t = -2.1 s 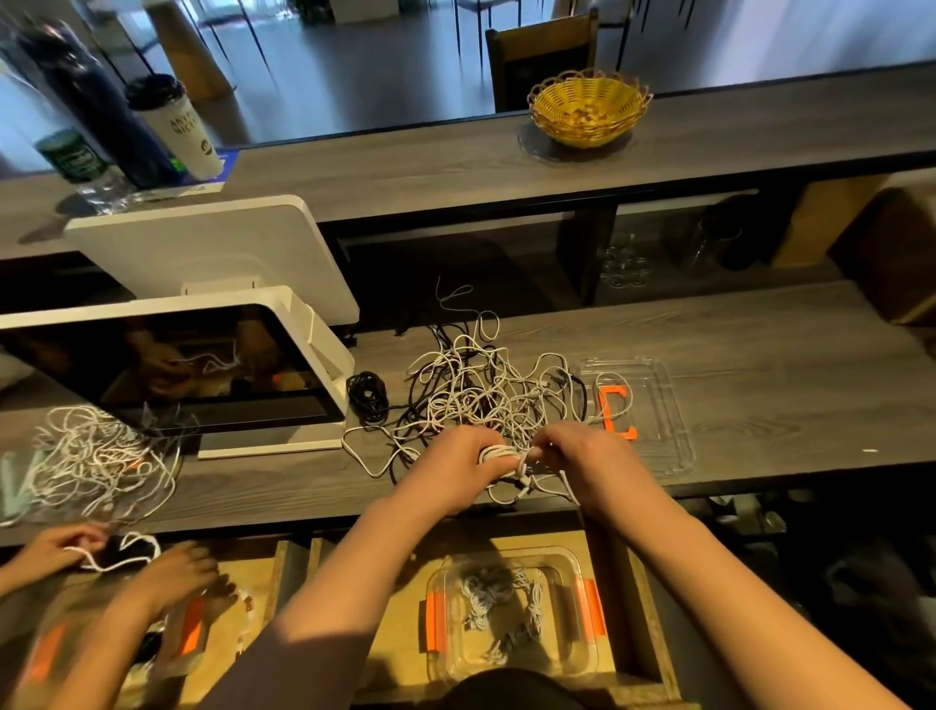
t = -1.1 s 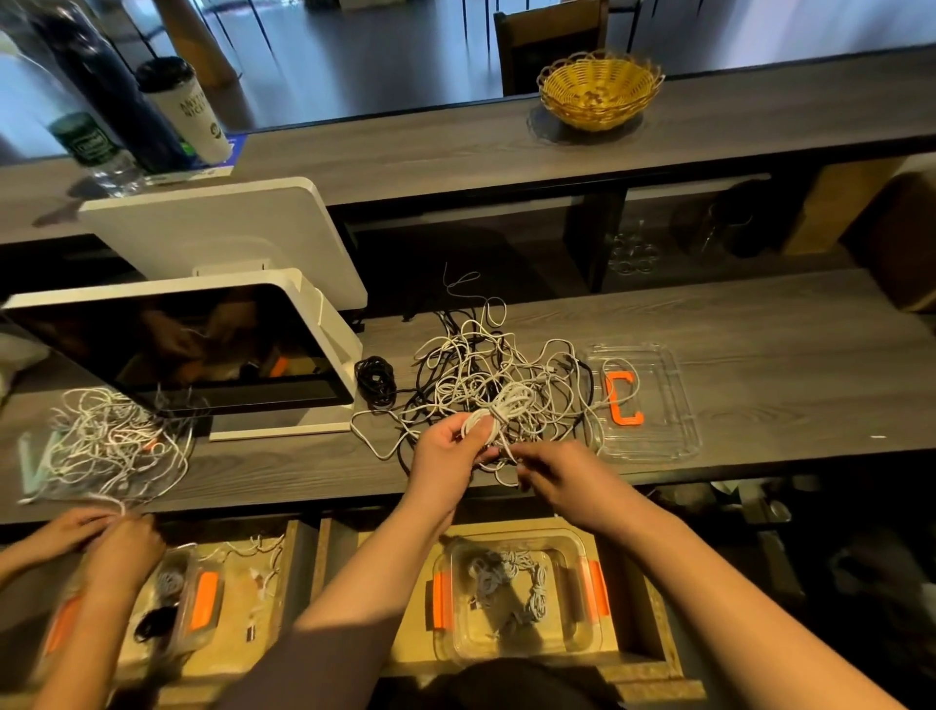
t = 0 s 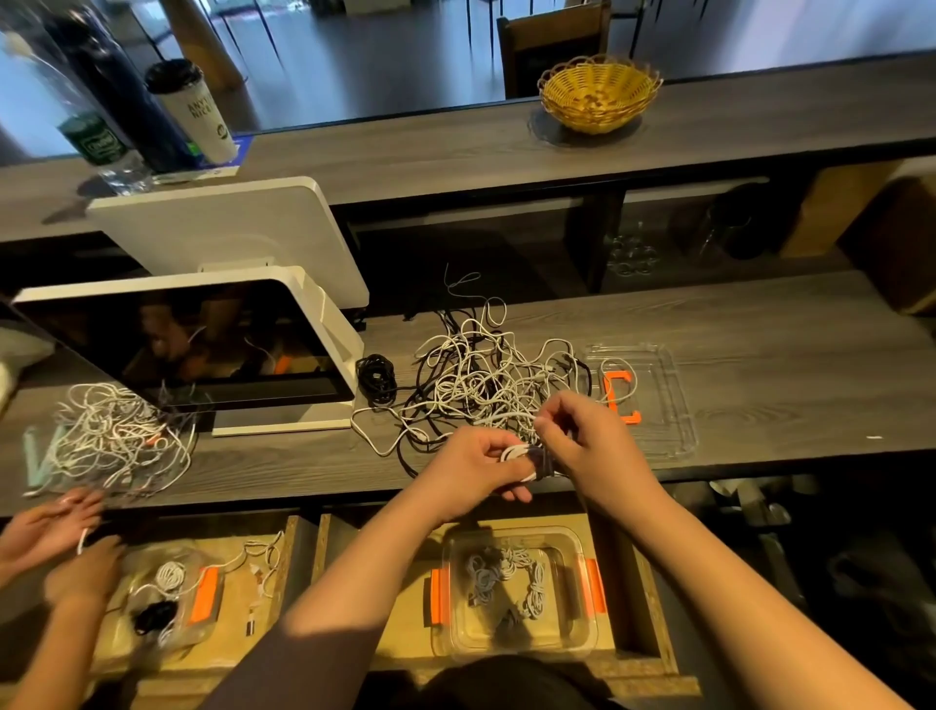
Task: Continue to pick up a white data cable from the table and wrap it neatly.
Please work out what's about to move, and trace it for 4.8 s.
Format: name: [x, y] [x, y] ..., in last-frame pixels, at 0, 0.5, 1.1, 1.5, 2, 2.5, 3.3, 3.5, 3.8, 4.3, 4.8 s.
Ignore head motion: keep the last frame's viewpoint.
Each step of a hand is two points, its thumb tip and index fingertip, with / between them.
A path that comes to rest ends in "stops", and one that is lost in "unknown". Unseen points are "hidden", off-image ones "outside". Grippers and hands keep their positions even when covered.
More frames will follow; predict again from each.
coiled white data cable: [519, 458] [567, 484] [540, 456] [533, 459] [533, 446] [528, 458] [535, 449] [535, 462] [534, 467] [545, 465] [536, 482]
left hand: [531, 467]/[537, 461] [561, 483]/[567, 471] [551, 445]/[549, 469] [544, 458]/[545, 462] [530, 436]/[543, 444] [534, 462]/[536, 457] [537, 472]/[544, 446] [536, 471]/[546, 458] [504, 447]/[516, 445] [486, 443]/[500, 440] [507, 483]/[507, 471]
right hand: [534, 419]/[535, 426] [551, 457]/[549, 476] [556, 424]/[555, 432] [549, 435]/[536, 418] [555, 434]/[548, 431] [541, 448]/[534, 444] [558, 446]/[541, 440] [560, 459]/[536, 452] [556, 467]/[534, 464] [565, 461]/[546, 457] [556, 481]/[548, 481]

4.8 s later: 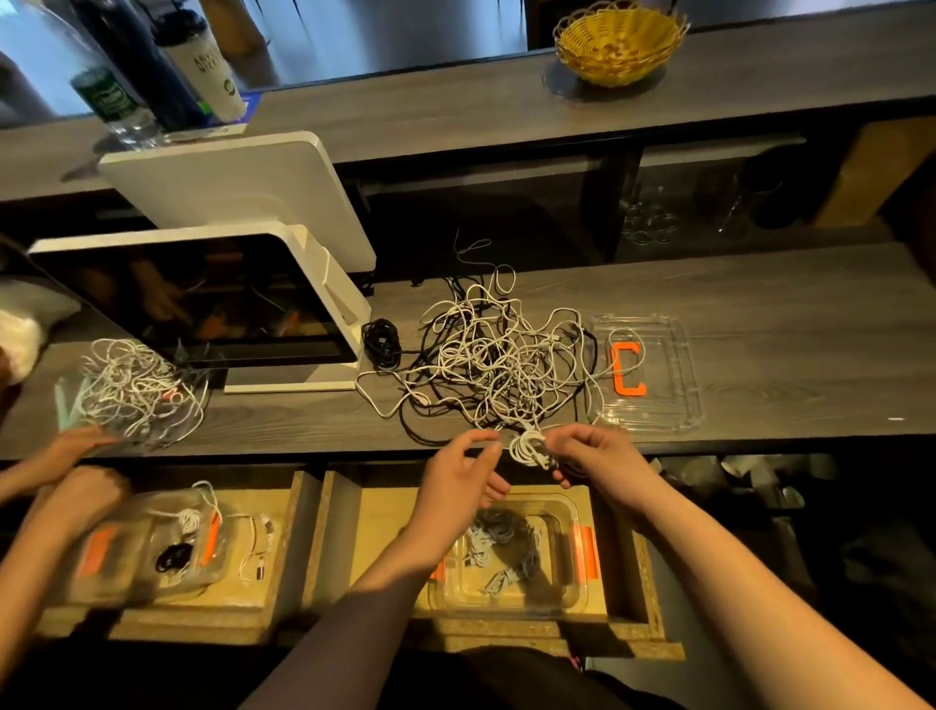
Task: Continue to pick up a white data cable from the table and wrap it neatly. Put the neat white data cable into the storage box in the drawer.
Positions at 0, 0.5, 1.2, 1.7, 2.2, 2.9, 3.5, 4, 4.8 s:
coiled white data cable: [531, 448] [515, 485] [492, 542] stops
long white data cable: hidden hidden hidden [567, 428] [562, 387] [527, 318] [545, 317] [519, 361] [513, 390]
left hand: [498, 446]/[499, 435] [493, 490]/[487, 485] [484, 492]/[500, 493] [555, 439]/[565, 434] [553, 401]/[544, 417] [454, 350]/[464, 371] [512, 312]/[514, 354] [462, 362]/[465, 404] [502, 375]/[520, 414]
right hand: [547, 445]/[539, 446] [528, 482]/[531, 477] [530, 482]/[536, 470] [588, 444]/[576, 427] [568, 373]/[572, 387] [610, 318]/[612, 333] [547, 327]/[573, 248] [569, 334]/[584, 371] [512, 385]/[522, 424]

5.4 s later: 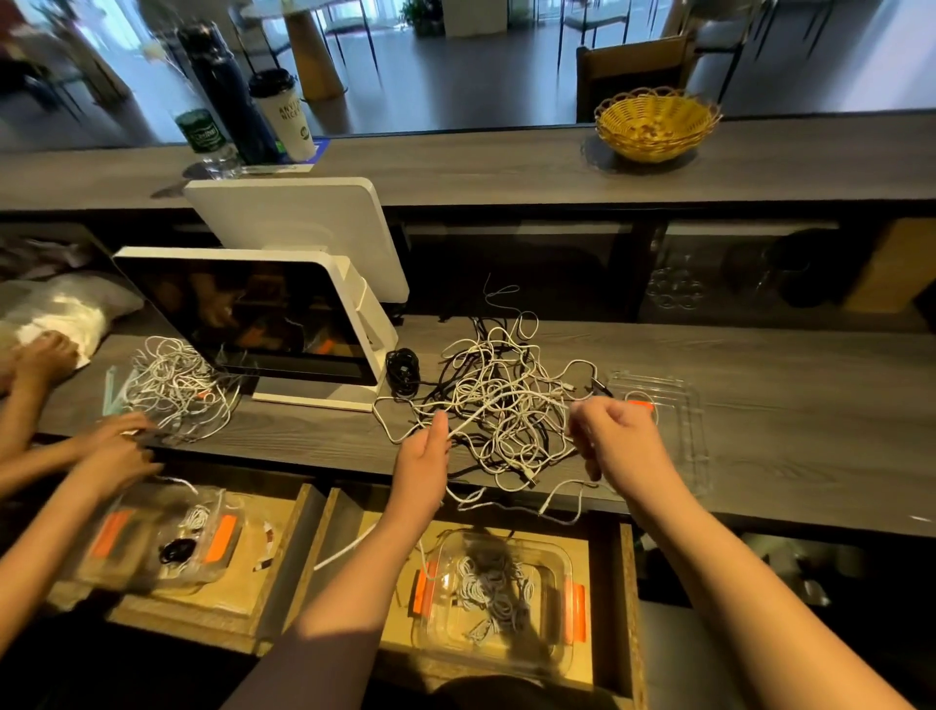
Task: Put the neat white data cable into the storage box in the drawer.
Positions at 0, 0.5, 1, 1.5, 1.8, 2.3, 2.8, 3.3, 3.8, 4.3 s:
long white data cable: [507, 416] [520, 444] [511, 428] [532, 460] [524, 442] [530, 437] [552, 428] [533, 444] [507, 428] [456, 420]
left hand: [443, 410]/[443, 452] [517, 411]/[519, 456] [453, 419]/[449, 461] [525, 453]/[528, 485] [491, 450]/[490, 497] [507, 422]/[526, 434] [527, 430]/[506, 473] [502, 411]/[527, 413] [486, 393]/[539, 399] [431, 360]/[470, 351]
right hand: [575, 404]/[568, 437] [522, 446]/[510, 452] [570, 414]/[562, 438] [526, 460]/[528, 463] [539, 437]/[539, 450] [545, 433]/[534, 450] [581, 422]/[566, 446] [561, 452]/[548, 486] [510, 443]/[509, 484] [476, 440]/[469, 474]

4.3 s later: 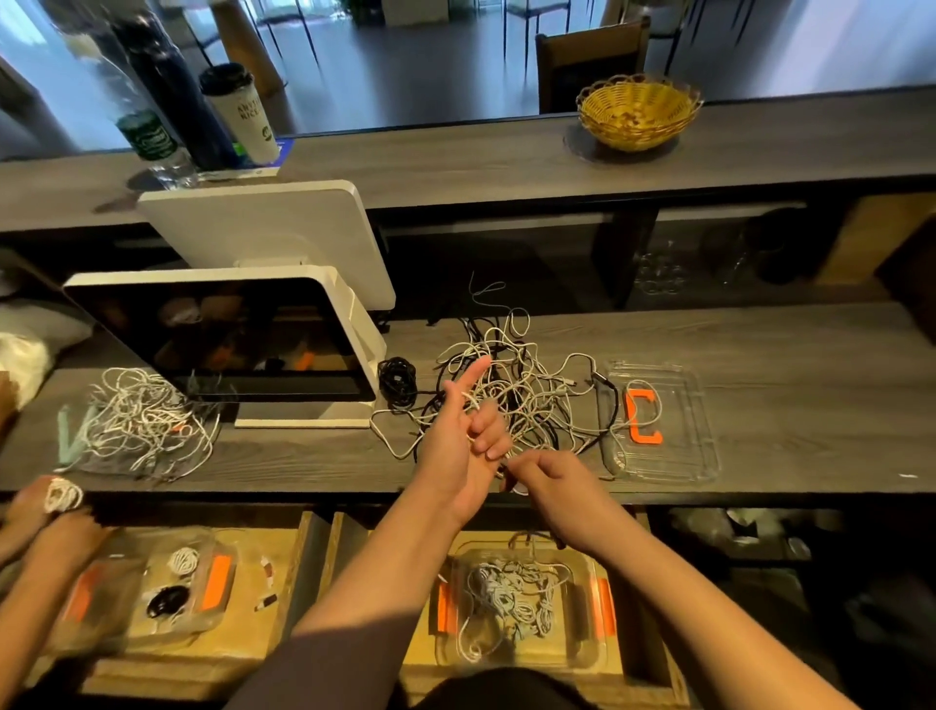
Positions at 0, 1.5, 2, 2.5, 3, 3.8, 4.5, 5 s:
long white data cable: [488, 436] [528, 451] [500, 445] [466, 444] [471, 469] [515, 517] [506, 482] [525, 452]
left hand: [456, 376]/[493, 362] [544, 454]/[583, 491] [489, 396]/[539, 396] [443, 385]/[489, 371] [461, 394]/[505, 391] [543, 458]/[538, 555] [517, 442]/[550, 439] [494, 397]/[530, 374]
right hand: [512, 455]/[508, 492] [556, 413]/[567, 421] [530, 444]/[529, 464] [491, 470]/[489, 490] [466, 515]/[474, 535] [535, 465]/[541, 463] [574, 456]/[570, 468] [549, 475]/[555, 504]

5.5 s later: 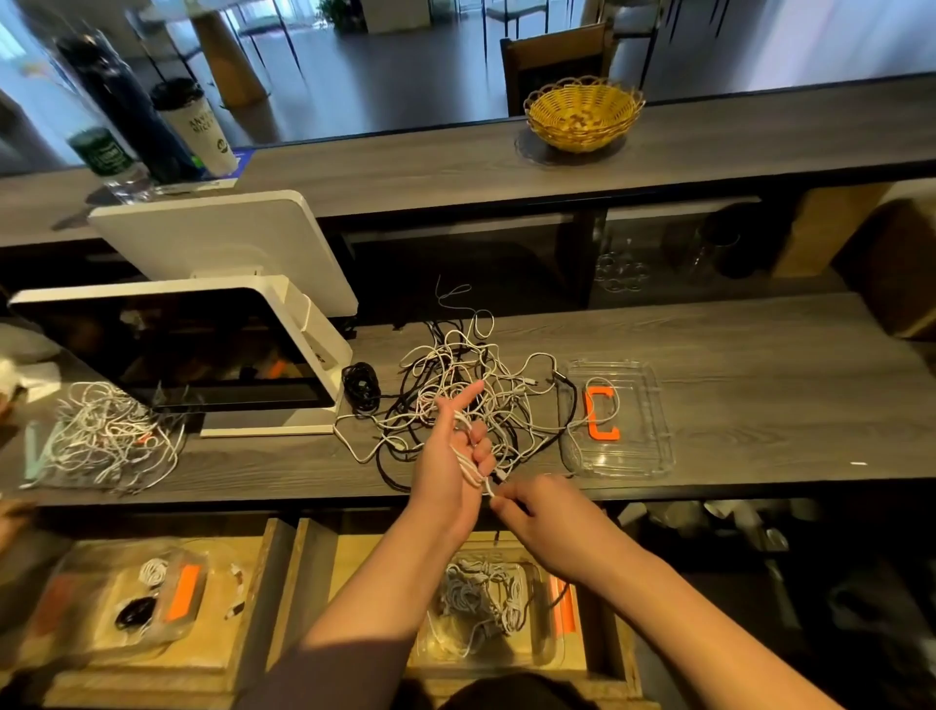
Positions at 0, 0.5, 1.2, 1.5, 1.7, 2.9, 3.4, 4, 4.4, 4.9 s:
long white data cable: [469, 457] [530, 463] [531, 500] [555, 502] [539, 499] [448, 445] [492, 444] [543, 490] [532, 472] [503, 459]
left hand: [445, 393]/[483, 381] [538, 421]/[572, 454] [566, 426]/[584, 507] [585, 468]/[564, 546] [574, 504]/[558, 542] [406, 389]/[456, 376] [476, 389]/[536, 405] [560, 423]/[582, 476] [551, 452]/[580, 467] [473, 404]/[519, 387]
right hand: [489, 498]/[499, 522] [519, 508]/[531, 527] [539, 483]/[549, 479] [543, 467]/[561, 468] [543, 467]/[551, 466] [479, 492]/[486, 517] [487, 498]/[496, 520] [543, 457]/[558, 453] [569, 435]/[574, 441] [532, 453]/[522, 476]

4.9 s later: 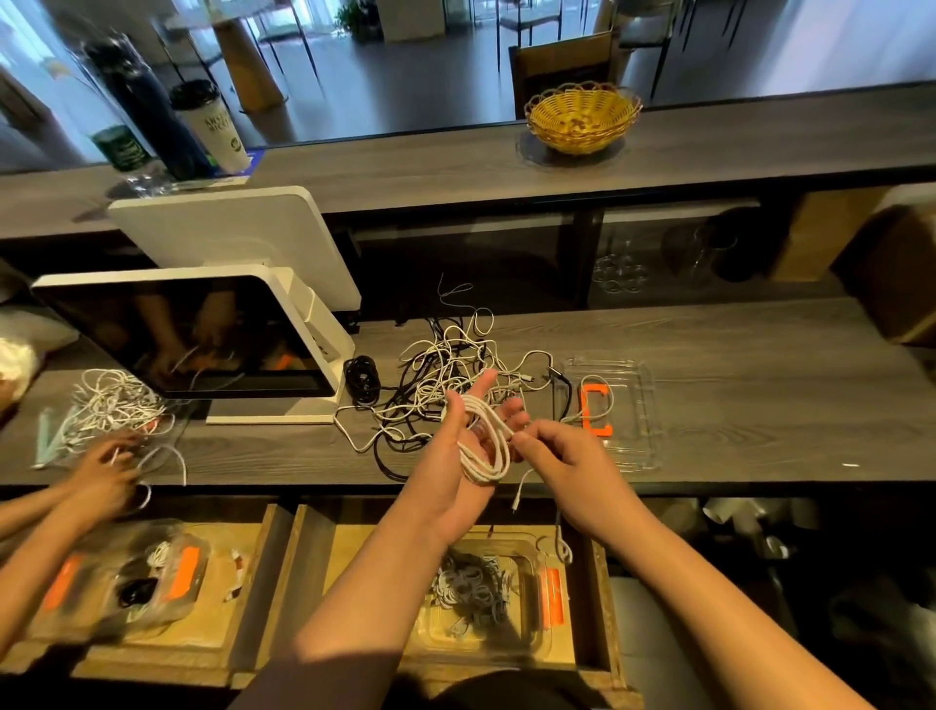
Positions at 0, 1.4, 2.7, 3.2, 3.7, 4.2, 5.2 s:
long white data cable: [486, 439] [531, 474] [521, 432] [530, 437] [531, 458] [473, 433] [461, 448]
left hand: [458, 386]/[503, 371] [562, 465]/[553, 488] [493, 385]/[544, 378] [519, 388]/[559, 400] [529, 407]/[522, 449] [467, 380]/[462, 419] [461, 394]/[428, 446]
right hand: [514, 434]/[503, 456] [521, 447]/[534, 440] [495, 451]/[492, 451] [509, 457]/[515, 478] [506, 483]/[516, 500] [490, 422]/[479, 435] [464, 407]/[457, 410]

